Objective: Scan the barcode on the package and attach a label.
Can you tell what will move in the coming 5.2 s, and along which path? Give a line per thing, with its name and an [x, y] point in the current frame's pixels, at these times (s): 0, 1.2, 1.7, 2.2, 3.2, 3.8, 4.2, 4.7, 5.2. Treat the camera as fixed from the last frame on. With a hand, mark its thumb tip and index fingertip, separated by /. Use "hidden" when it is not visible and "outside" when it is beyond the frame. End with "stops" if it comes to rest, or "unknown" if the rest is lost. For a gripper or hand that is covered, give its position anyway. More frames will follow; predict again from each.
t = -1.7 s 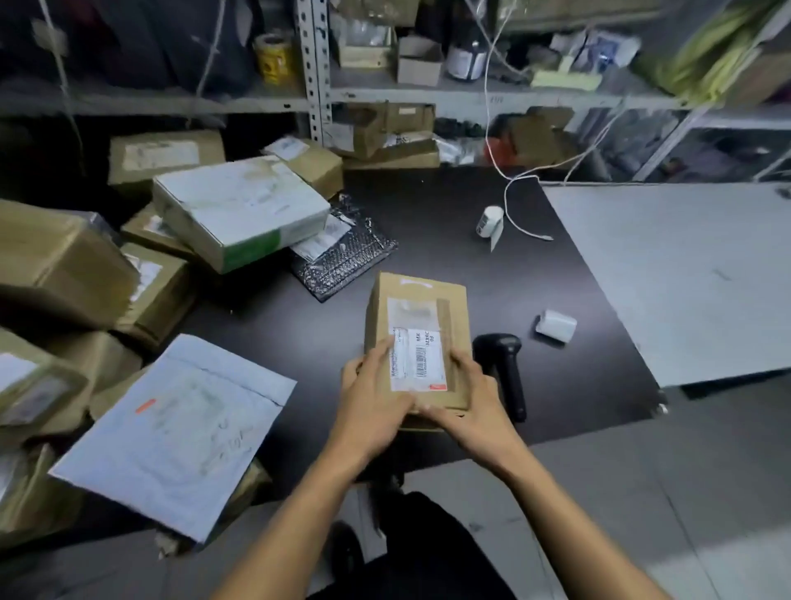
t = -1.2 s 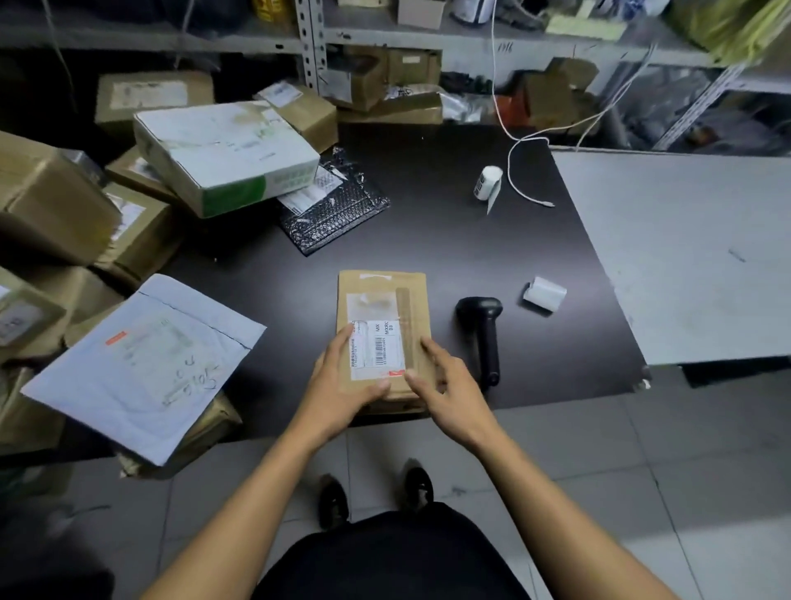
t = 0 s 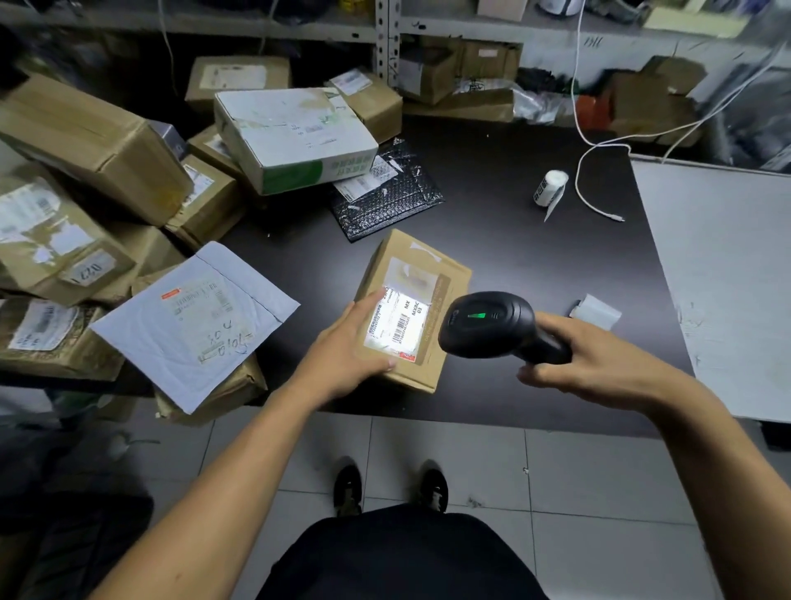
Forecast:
brown cardboard parcel: [412, 309] [400, 315] stops
loose white label roll: [596, 313] [596, 313] [596, 313] [596, 313] [603, 335] [606, 327] [603, 322] stops
white return sticker: hidden hidden hidden hidden [620, 308] [622, 312] [623, 306] [624, 315] [662, 315]
left hand: [393, 361]/[384, 287] [397, 358]/[367, 299] [424, 340]/[404, 278] [588, 319]/[590, 302] [592, 346]/[616, 296] [615, 319]/[600, 273] [612, 314]/[601, 269] [618, 322]/[624, 263] [603, 325]/[604, 273]
right hand: [515, 371]/[507, 347] [489, 347]/[510, 327] [488, 354]/[520, 333] [621, 336]/[632, 332] [631, 320]/[633, 309] [635, 328]/[644, 304] [641, 318]/[653, 294] [617, 327]/[626, 297] [675, 309]/[690, 292]

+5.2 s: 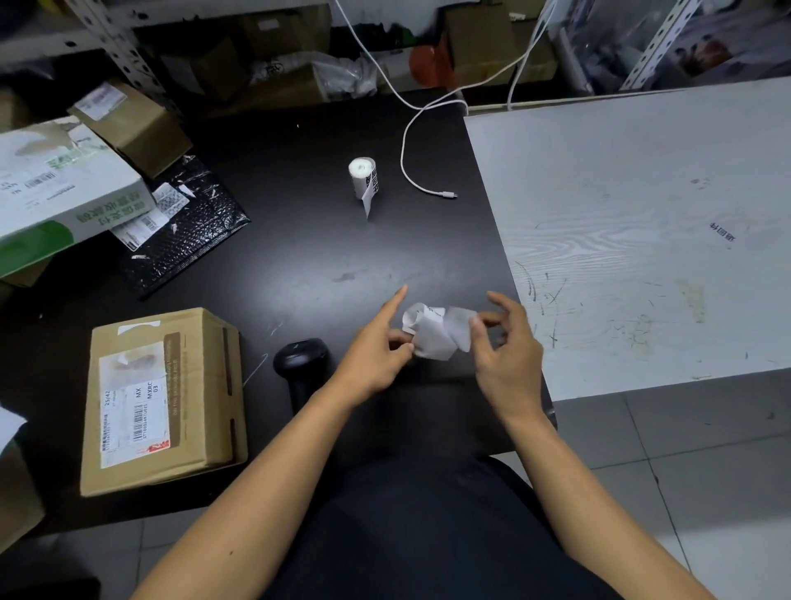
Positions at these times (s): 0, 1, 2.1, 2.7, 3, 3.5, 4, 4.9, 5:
brown cardboard parcel: [161, 398] [161, 398] [161, 398] [161, 398] [161, 398] [158, 399] [131, 537] outside outside
white return sticker: [460, 328] [327, 366] [120, 366] [123, 361] [116, 364] [99, 378] [43, 548] outside outside
left hand: [410, 347]/[403, 284] [305, 368]/[286, 310] [104, 364]/[81, 308] [110, 355]/[71, 308] [92, 379]/[57, 329] [102, 476]/[77, 397] outside/[21, 588] outside outside
right hand: [473, 317]/[484, 293] [337, 339]/[352, 317] [125, 346]/[133, 321] [133, 344]/[148, 310] [160, 352]/[172, 308] [147, 456]/[181, 358] outside/[123, 487] outside outside

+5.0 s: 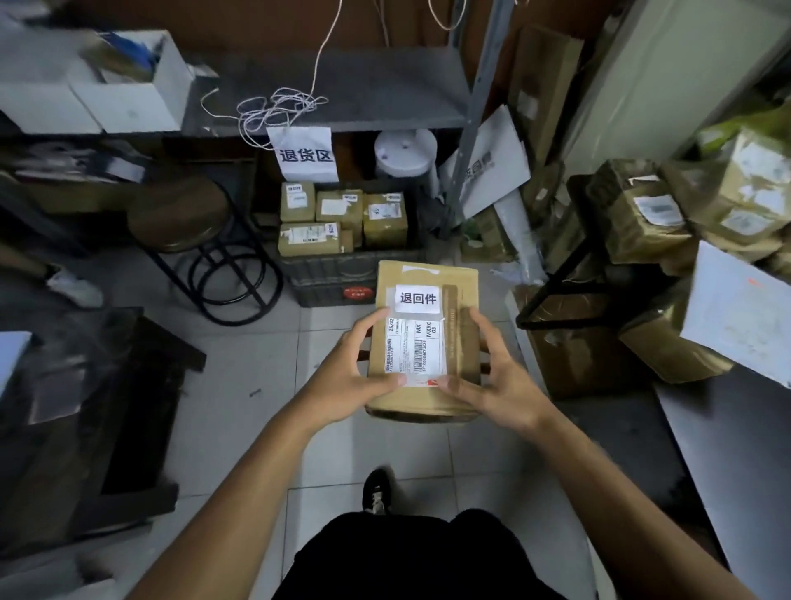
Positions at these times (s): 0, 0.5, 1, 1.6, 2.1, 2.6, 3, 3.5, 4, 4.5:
brown cardboard parcel: [424, 339] [398, 252] [383, 169] [357, 136] [372, 194] [384, 216] [386, 218] [385, 228] [379, 239] [378, 235]
white return sticker: [418, 299] [390, 217] [368, 140] [337, 127] [354, 191] [370, 216] [373, 219] [373, 228] [369, 241] [368, 237]
left hand: [405, 377]/[388, 307] [385, 273]/[370, 224] [368, 144]/[340, 110] [340, 129]/[322, 120] [362, 193]/[344, 180] [377, 221]/[360, 205] [381, 223]/[362, 210] [378, 236]/[363, 216] [374, 249]/[363, 228] [373, 244]/[363, 225]
right hand: [438, 381]/[467, 305] [411, 273]/[431, 224] [405, 181]/[403, 138] [376, 140]/[397, 118] [387, 198]/[391, 176] [398, 220]/[399, 198] [403, 222]/[404, 203] [401, 235]/[400, 211] [396, 247]/[394, 226] [389, 243]/[389, 226]

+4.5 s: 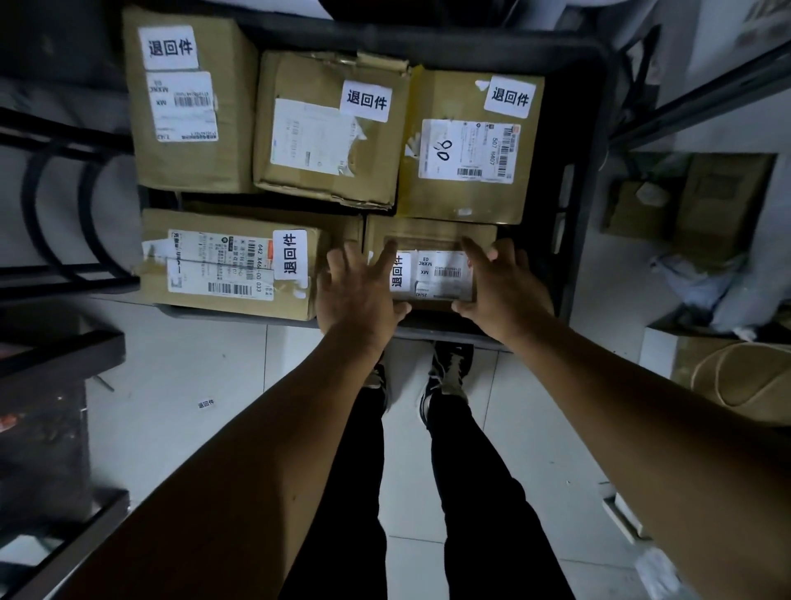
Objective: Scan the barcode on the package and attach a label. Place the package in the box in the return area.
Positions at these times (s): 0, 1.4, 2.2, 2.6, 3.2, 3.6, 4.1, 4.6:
brown cardboard parcel: [429, 262] [434, 296] [434, 296] hidden hidden hidden hidden hidden

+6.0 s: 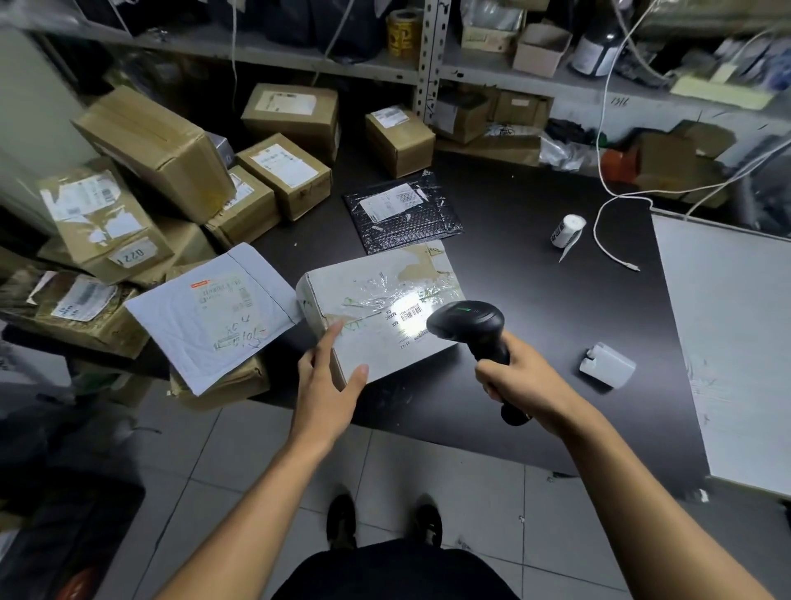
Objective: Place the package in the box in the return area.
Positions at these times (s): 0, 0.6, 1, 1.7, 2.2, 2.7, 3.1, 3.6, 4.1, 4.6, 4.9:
black barcode scanner: [482, 344] [493, 343] [521, 359] stops
loose white label roll: [607, 365] [607, 365] [607, 365] [607, 365] [607, 365] [611, 363] [606, 388] [615, 405] [617, 407] [621, 391] [624, 385]
white and green box: [382, 309] [385, 308] [407, 318] [423, 321] stops
white return sticker: hidden hidden hidden hidden hidden hidden hidden [622, 375] [636, 383] [643, 371] [653, 367]
left hand: [361, 364]/[339, 319] [364, 363]/[342, 318] [391, 362]/[362, 325] [411, 377]/[383, 334] [519, 366]/[519, 322] [625, 368]/[621, 334] [617, 364]/[599, 342] [625, 386]/[613, 351] [613, 395]/[617, 358] [629, 372]/[619, 331] [641, 369]/[640, 322]
right hand: [482, 371]/[475, 354] [493, 373]/[486, 356] [509, 371]/[528, 358] [509, 379]/[538, 368] [577, 399]/[601, 387] [633, 357]/[651, 358] [637, 391]/[649, 365] [648, 422]/[647, 372] [659, 382]/[660, 372] [653, 380]/[671, 360] [642, 372]/[650, 344]

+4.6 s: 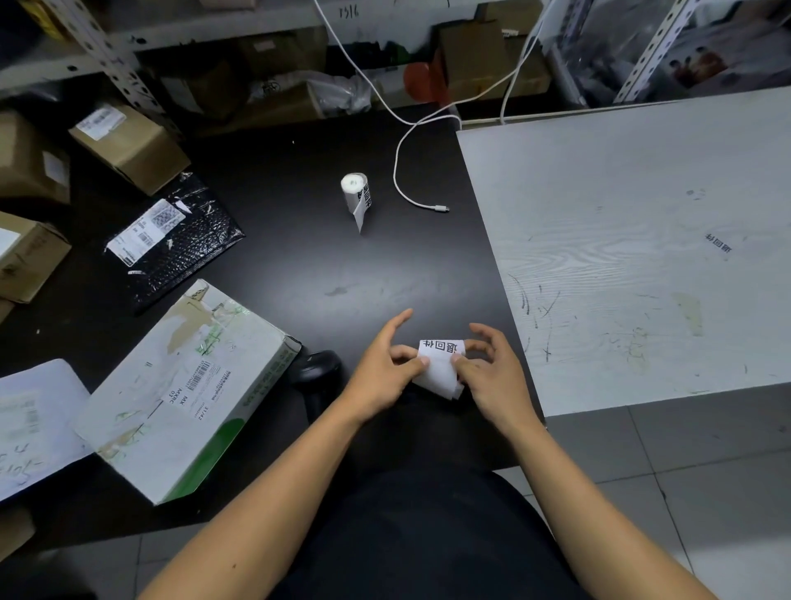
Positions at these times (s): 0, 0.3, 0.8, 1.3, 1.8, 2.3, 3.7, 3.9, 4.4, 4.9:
loose white label roll: [441, 369] [437, 365] [436, 375] [441, 358] [425, 361] stops
white and green box: [187, 390] [187, 390] [187, 390] [187, 390] [187, 390] [187, 390] [187, 390] [187, 390] [186, 388] [173, 405]
white return sticker: [441, 349] [443, 345] [438, 355] [478, 331] [501, 329] [338, 371] [244, 327] [233, 338] [218, 346] [170, 341]
left hand: [424, 358]/[410, 309] [431, 352]/[417, 297] [433, 358]/[437, 295] [424, 356]/[423, 298] [437, 322]/[431, 287] [324, 367]/[295, 320] [229, 333]/[241, 283] [217, 326]/[211, 275] [160, 392]/[175, 321] [127, 444]/[98, 352]
right hand: [454, 356]/[467, 325] [433, 355]/[435, 319] [434, 355]/[441, 320] [487, 317]/[496, 295] [491, 319]/[493, 286] [372, 347]/[375, 328] [236, 341]/[254, 312] [242, 344]/[264, 313] [165, 431]/[243, 360] [169, 468]/[221, 356]

